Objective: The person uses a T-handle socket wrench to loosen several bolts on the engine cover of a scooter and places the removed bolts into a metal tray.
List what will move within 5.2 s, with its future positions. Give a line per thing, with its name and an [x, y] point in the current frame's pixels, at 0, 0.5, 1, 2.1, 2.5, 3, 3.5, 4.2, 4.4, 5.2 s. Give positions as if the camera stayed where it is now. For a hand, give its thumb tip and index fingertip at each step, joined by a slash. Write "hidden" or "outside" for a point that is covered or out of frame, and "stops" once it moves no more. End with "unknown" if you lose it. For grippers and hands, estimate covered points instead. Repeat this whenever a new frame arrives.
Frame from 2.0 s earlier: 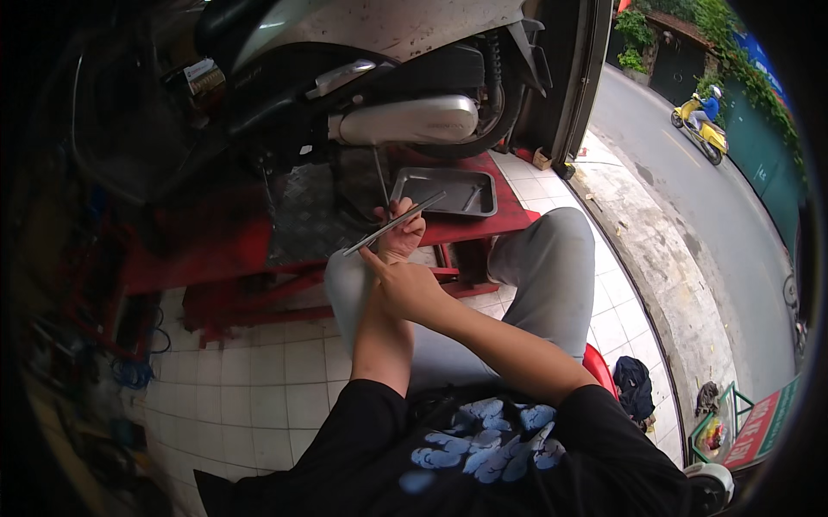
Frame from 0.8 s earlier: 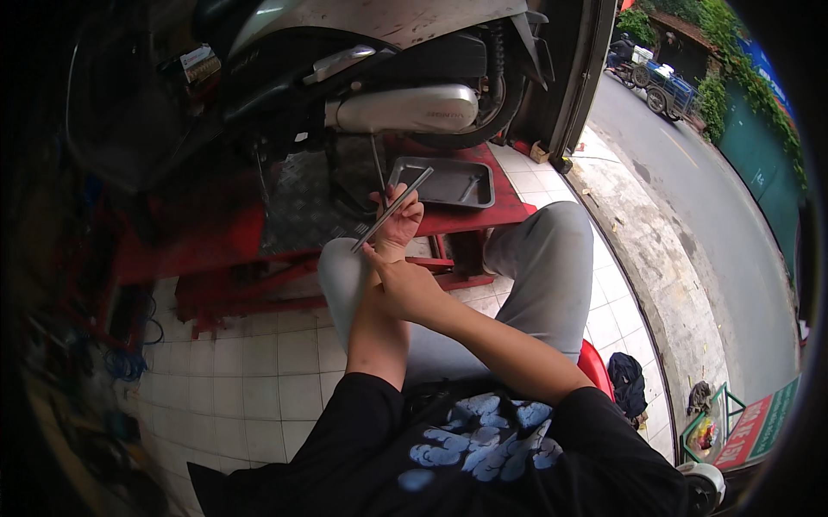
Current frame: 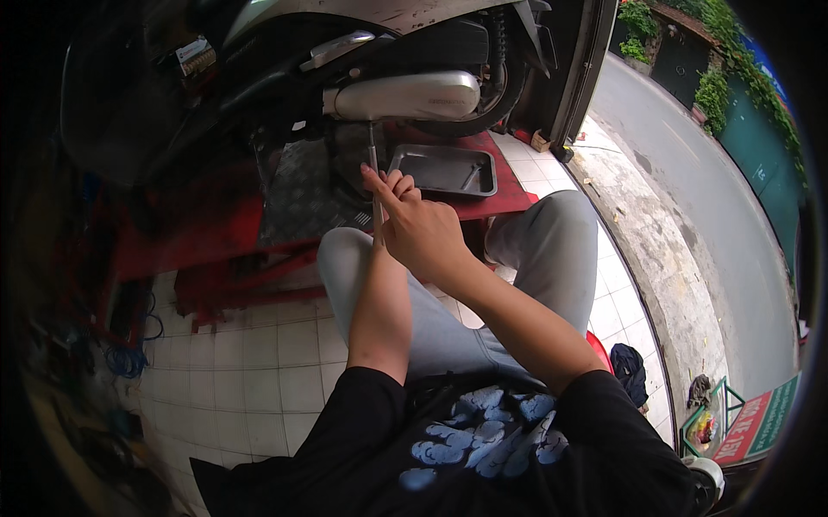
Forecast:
metal T-handle socket wrench: [376, 200] [381, 201] [384, 201] [390, 179] [388, 199] [389, 191] [386, 201] [389, 192] [389, 166] [374, 200]
right hand: [394, 216]/[373, 164] [374, 259]/[359, 214] [400, 242]/[411, 198] [389, 233]/[391, 180] [386, 264]/[366, 220] [405, 261]/[398, 216] [406, 234]/[422, 185] [403, 230]/[410, 176] [394, 222]/[392, 166] [403, 221]/[425, 165]

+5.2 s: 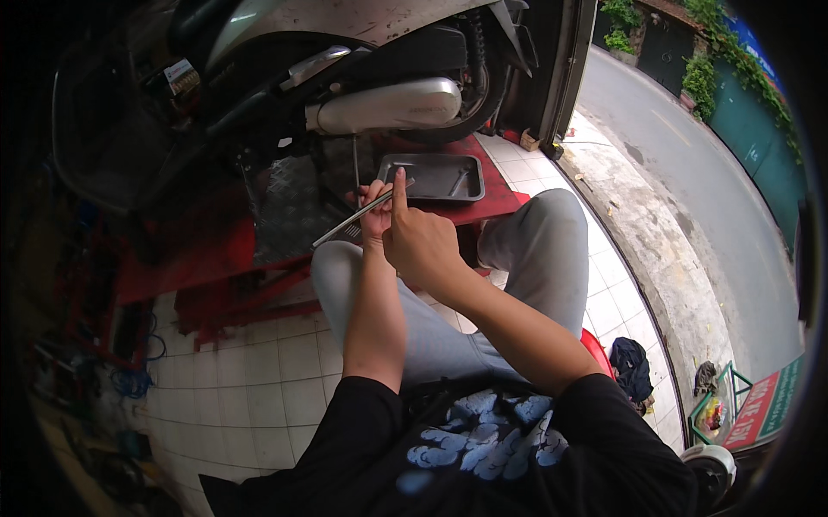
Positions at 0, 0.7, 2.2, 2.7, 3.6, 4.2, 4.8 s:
metal T-handle socket wrench: [361, 212] [365, 214] [358, 217] [363, 208] [353, 198] [328, 178] [314, 146]
left hand: [356, 188]/[360, 193] [359, 189]/[366, 192] [358, 190]/[361, 194] [352, 180]/[366, 188] [354, 166]/[379, 189] [322, 161]/[337, 140] [311, 163]/[327, 140]
right hand: [390, 232]/[409, 175] [401, 251]/[420, 198] [391, 271]/[401, 235] [394, 246]/[409, 216] [363, 196]/[373, 182] [348, 178]/[354, 152] [332, 161]/[340, 148]

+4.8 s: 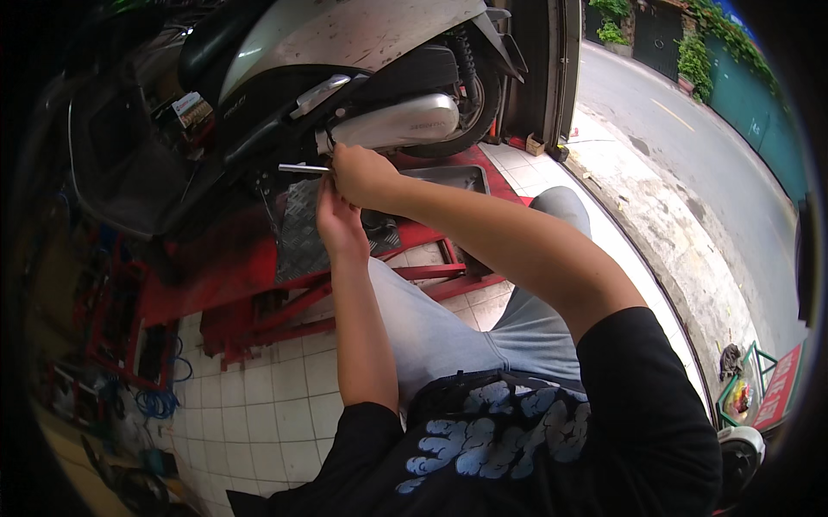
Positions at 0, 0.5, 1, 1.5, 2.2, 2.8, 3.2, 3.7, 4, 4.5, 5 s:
metal T-handle socket wrench: [323, 169] [329, 176] [326, 155] [323, 159] [349, 196] [352, 173] [338, 161] [340, 177] [328, 194] [338, 193] [338, 165]
left hand: [322, 185]/[334, 164] [314, 184]/[336, 161] [312, 180]/[325, 163] [305, 184]/[323, 163] [325, 181]/[336, 168] [304, 199]/[297, 194] [357, 188]/[338, 176] [358, 179]/[337, 178] [346, 180]/[301, 187] [361, 180]/[336, 163] [374, 186]/[342, 168]
right hand: [340, 182]/[347, 170] [340, 184]/[347, 171] [332, 197]/[339, 179] [334, 198]/[342, 175] [369, 197]/[375, 132] [352, 159]/[347, 175] [332, 178]/[337, 165] [357, 178]/[361, 176] [359, 175]/[364, 173] [363, 181]/[360, 149] [330, 182]/[346, 177]

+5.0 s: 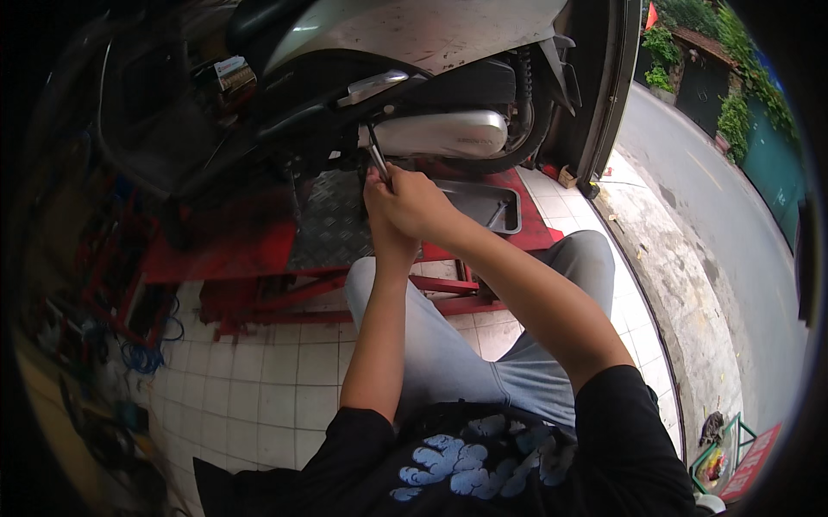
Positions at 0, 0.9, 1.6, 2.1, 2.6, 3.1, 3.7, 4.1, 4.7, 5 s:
metal T-handle socket wrench: [382, 165] [363, 197] [380, 169] [409, 187] [383, 179] [353, 173] [376, 187] [366, 178] [364, 178] [376, 157]
left hand: [414, 194]/[385, 168] [372, 190]/[387, 176] [347, 184]/[359, 171] [376, 181]/[395, 185] [374, 190]/[370, 181] [353, 184]/[367, 202] [362, 183]/[318, 163] [368, 194]/[366, 155] [362, 198]/[367, 159] [377, 191]/[374, 168]
right hand: [371, 182]/[387, 179] [368, 200]/[370, 169] [378, 176]/[381, 165] [396, 170]/[391, 163] [393, 137]/[426, 104] [376, 170]/[396, 113] [379, 188]/[390, 211] [366, 202]/[357, 221] [383, 192]/[386, 187] [351, 151]/[358, 132]

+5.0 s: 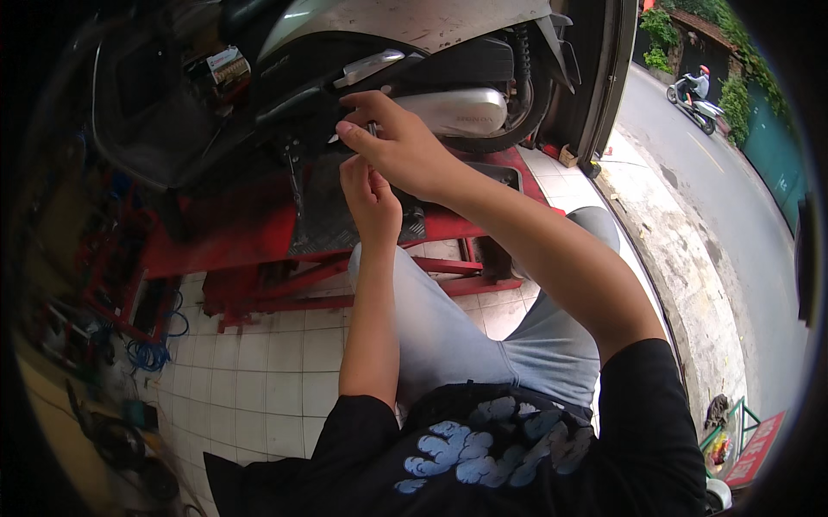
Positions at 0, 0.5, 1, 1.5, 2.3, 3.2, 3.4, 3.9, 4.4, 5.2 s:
metal T-handle socket wrench: [373, 134] [388, 144] [388, 154] [374, 160] [387, 166] [368, 160] [374, 156] [287, 168] [347, 190] [364, 174]
left hand: [375, 170]/[371, 147] [401, 164]/[403, 164] [399, 169]/[395, 166] [382, 172]/[375, 166] [406, 174]/[393, 176] [369, 164]/[367, 168] [371, 162]/[378, 173] [270, 158]/[296, 163] [335, 172]/[351, 163] [344, 178]/[357, 147]
right hand: [346, 129]/[353, 110] [397, 109]/[416, 130] [413, 109]/[424, 132] [407, 119]/[417, 140] [435, 133]/[442, 148] [383, 134]/[385, 127] [387, 168]/[392, 134] [365, 216]/[362, 193] [389, 229]/[389, 199] [402, 148]/[403, 132]

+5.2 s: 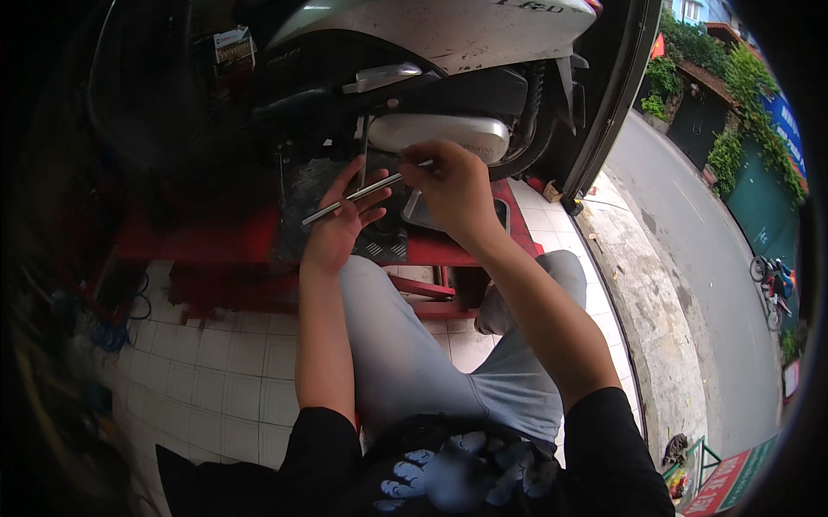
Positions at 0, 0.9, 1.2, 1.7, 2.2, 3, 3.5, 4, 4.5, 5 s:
metal T-handle socket wrench: [364, 191] [382, 179] [352, 185] [335, 178] [326, 181] [341, 182] [350, 181] [353, 186] [340, 173] [349, 181]
left hand: [343, 193]/[358, 159] [364, 182]/[387, 179] [359, 181]/[349, 167] [313, 169]/[269, 166] [329, 169]/[328, 181] [342, 171]/[341, 170] [350, 184]/[332, 180] [362, 180]/[296, 155] [354, 173]/[346, 180] [355, 177]/[330, 185]
right hand: [409, 172]/[412, 155] [374, 135]/[390, 110] [351, 150]/[363, 134] [368, 190]/[368, 174] [365, 195]/[372, 176] [349, 204]/[358, 186] [374, 160]/[385, 150] [351, 214]/[355, 211] [372, 181]/[383, 165] [373, 176]/[372, 186]

